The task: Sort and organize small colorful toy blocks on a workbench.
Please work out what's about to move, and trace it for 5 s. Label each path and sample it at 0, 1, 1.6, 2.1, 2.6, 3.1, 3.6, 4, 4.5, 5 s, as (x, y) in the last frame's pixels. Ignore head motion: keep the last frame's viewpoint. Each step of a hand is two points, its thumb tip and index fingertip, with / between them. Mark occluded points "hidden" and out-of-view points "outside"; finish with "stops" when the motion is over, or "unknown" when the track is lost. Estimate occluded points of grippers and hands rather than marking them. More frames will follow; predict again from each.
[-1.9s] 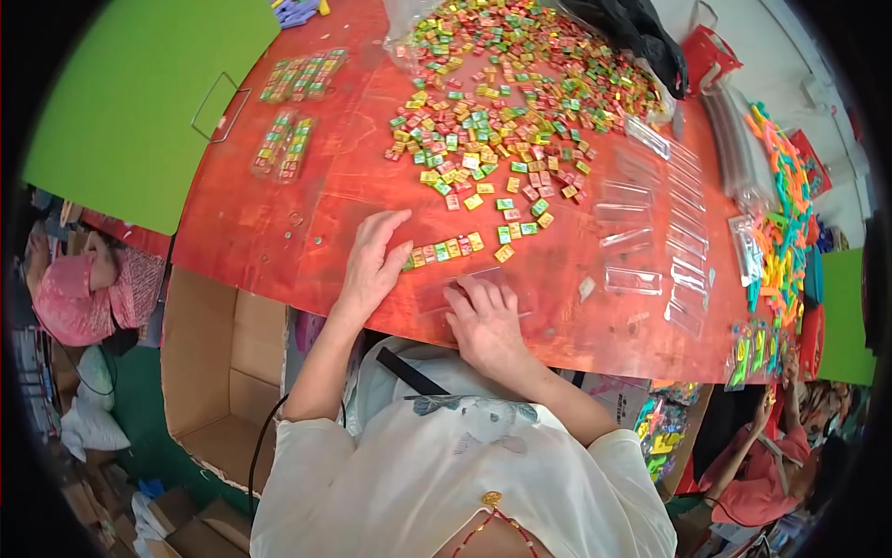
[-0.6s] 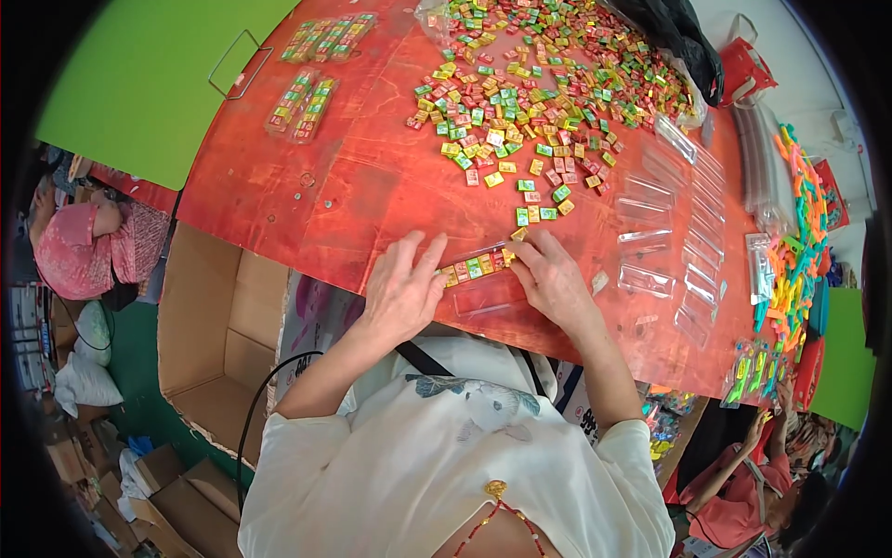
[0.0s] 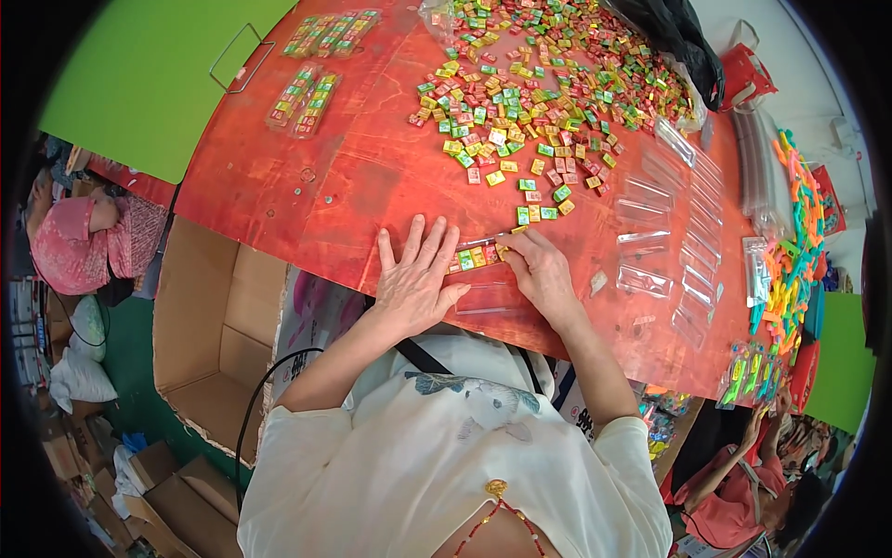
row of colorful toy blocks: (474, 258) (448, 240) (360, 117) hidden hidden hidden hidden hidden hidden hidden
clear plastic tray: (475, 254) (451, 237) (362, 118) hidden hidden hidden hidden hidden hidden hidden
left hand: (461, 288)/(449, 227) (399, 233)/(398, 201) (359, 144)/(354, 111) (321, 98)/(316, 75) (421, 156)/(427, 131) (500, 223)/(494, 211) (483, 213)/(486, 194) (493, 222)/(497, 204) (483, 193)/(487, 179) (478, 218)/(472, 206)
right hand: (506, 256)/(504, 238) (490, 241)/(484, 226) (520, 253)/(515, 238) (538, 275)/(536, 259) (520, 266)/(530, 237) (536, 230)/(544, 216) (514, 221)/(514, 201) (530, 236)/(531, 215) (547, 243)/(551, 221) (536, 230)/(542, 213)

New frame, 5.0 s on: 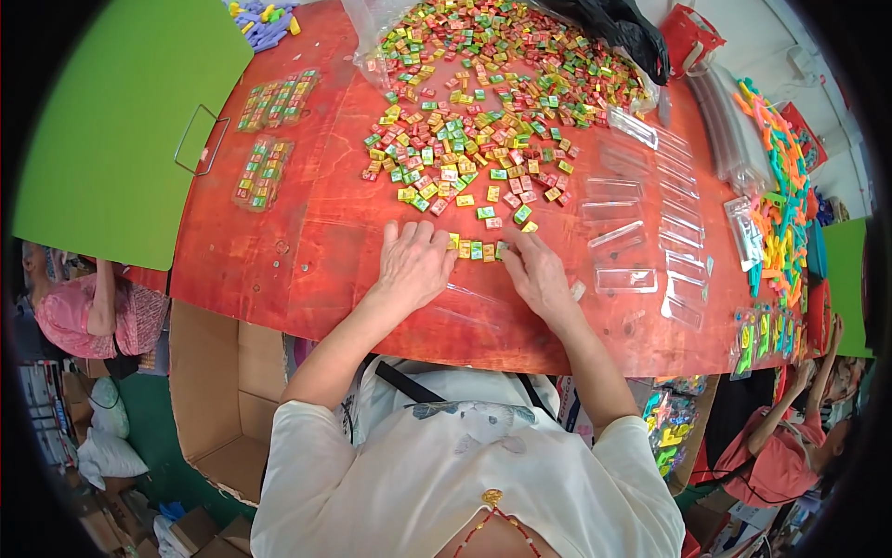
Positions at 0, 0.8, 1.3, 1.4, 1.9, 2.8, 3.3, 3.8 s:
clear plastic tray: (464, 304) (464, 304) (464, 304) (464, 304) (461, 302) (455, 261) (459, 261) (418, 251)
row of colorful toy blocks: (477, 250) (482, 250) (474, 264) (468, 290) (470, 301) (461, 265) (465, 264) (438, 246)
left hand: (447, 255)/(439, 245) (453, 262)/(456, 233) (445, 273)/(454, 248) (432, 296)/(447, 268) (447, 319)/(460, 266) (459, 300)/(473, 260) (459, 291)/(462, 264) (427, 268)/(437, 242)
right hand: (505, 255)/(508, 237) (511, 261)/(511, 234) (489, 278)/(493, 257) (481, 304)/(487, 283) (492, 323)/(499, 283) (502, 246)/(511, 241) (481, 265)/(492, 257) (499, 264)/(497, 258)

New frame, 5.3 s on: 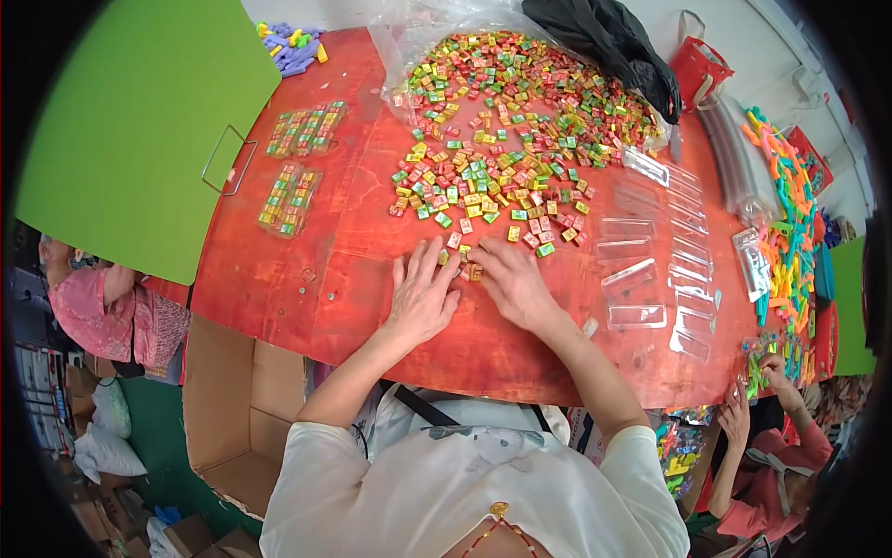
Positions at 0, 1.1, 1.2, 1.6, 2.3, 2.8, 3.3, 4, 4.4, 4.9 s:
left hand: (453, 292)/(457, 255) (456, 296)/(446, 282) (457, 293)/(446, 284) (457, 296)/(446, 284) (455, 301)/(444, 285) (469, 296)/(462, 275) (476, 299)/(468, 275) (446, 279)/(442, 255) (444, 272)/(447, 247) (426, 294)/(413, 282)
right hand: (487, 282)/(475, 253) (504, 266)/(512, 257) (504, 281)/(506, 266) (493, 284)/(478, 259) (483, 300)/(483, 283) (494, 296)/(501, 284) (495, 286)/(501, 272) (501, 289)/(498, 270) (512, 255)/(505, 240) (512, 273)/(507, 253)

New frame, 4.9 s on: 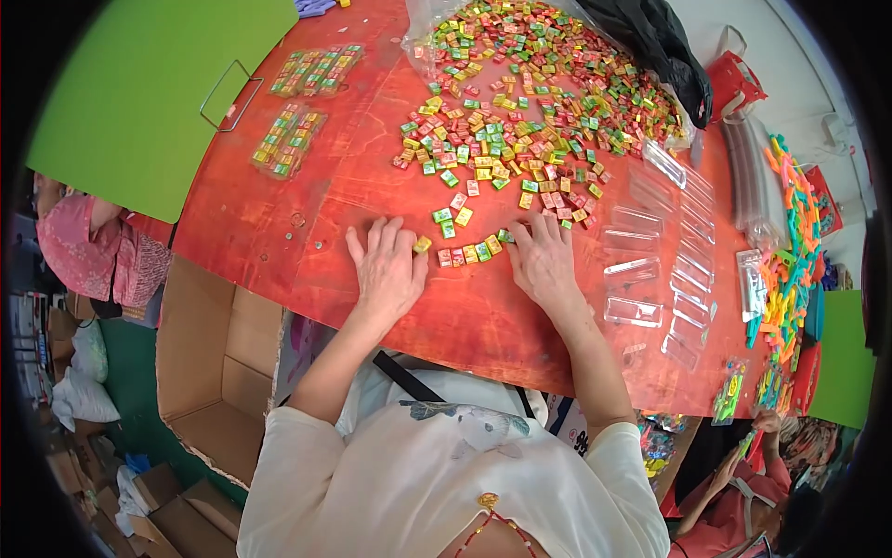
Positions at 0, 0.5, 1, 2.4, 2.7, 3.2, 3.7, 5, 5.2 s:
clear plastic tray: (634, 312) (634, 312) (625, 327) (487, 308) (497, 306) (492, 305) (487, 306) (266, 147) hidden
row of colorful toy blocks: (470, 254) (470, 254) (470, 254) (489, 306) (499, 314) (491, 312) (483, 314) (265, 146) hidden
left hand: (421, 254)/(409, 240) (418, 280)/(407, 265) (429, 282)/(423, 246) (474, 314)/(475, 291) (473, 324)/(478, 288) (465, 316)/(458, 255) (456, 343)/(461, 303) (304, 151)/(297, 131) (426, 194)/(427, 160)
right hand: (514, 245)/(512, 223) (572, 289)/(583, 265) (593, 330)/(605, 307) (519, 308)/(507, 284) (533, 313)/(530, 284) (534, 306)/(531, 291) (506, 321)/(500, 298) (540, 262)/(545, 234) (527, 214)/(538, 184)

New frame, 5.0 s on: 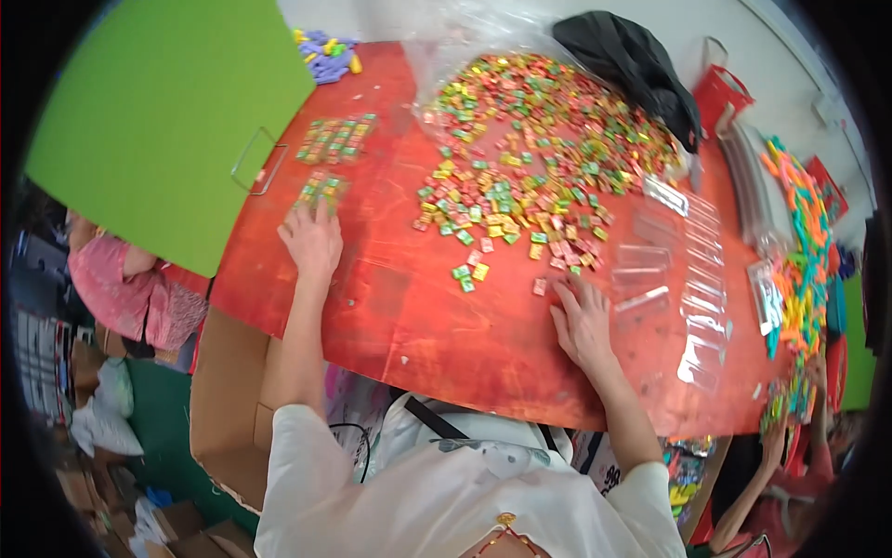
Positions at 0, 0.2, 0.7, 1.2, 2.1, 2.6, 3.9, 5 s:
left hand: (336, 217)/(329, 199) (449, 255)/(448, 224) (471, 282)/(480, 252) (431, 299)/(440, 270) (442, 314)/(446, 294) (448, 354)/(451, 337) (476, 321)/(481, 301) (444, 354)/(429, 351)
right hand: (557, 310)/(560, 284) (542, 267)/(550, 238) (500, 291)/(494, 264) (476, 323)/(468, 290) (465, 319)/(462, 298) (502, 378)/(504, 353) (519, 354)/(517, 334) (500, 361)/(498, 340)

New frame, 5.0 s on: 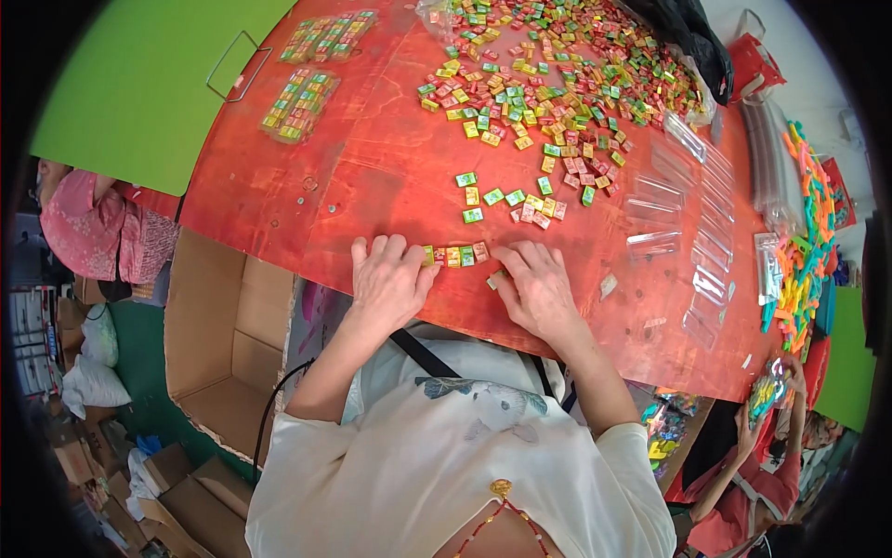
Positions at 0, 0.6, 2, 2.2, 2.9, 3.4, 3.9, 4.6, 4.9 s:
row of colorful toy blocks: (456, 255) (467, 252) (456, 255) (455, 255) (469, 252) (492, 246) (467, 251) stops
clear plastic tray: (654, 244) (654, 244) (654, 244) (654, 244) (654, 244) (654, 244) (650, 221) (527, 298) (506, 299)
clear plastic tray: (654, 213) (654, 213) (654, 213) (654, 213) (654, 213) (654, 213) (654, 213) (514, 284) (470, 283)
left hand: (432, 269)/(415, 265) (476, 266)/(474, 249) (470, 262)/(464, 248) (466, 267)/(461, 248) (469, 266)/(463, 246) (486, 258)/(484, 233) (448, 283)/(442, 233) (454, 271)/(449, 220) (424, 273)/(424, 227)
right hand: (496, 280)/(495, 256) (532, 235)/(540, 215) (570, 195)/(576, 188) (576, 190)/(586, 186) (486, 260)/(502, 236) (514, 258)/(508, 229) (636, 240)/(650, 212) (507, 323)/(509, 283) (479, 311)/(481, 271)

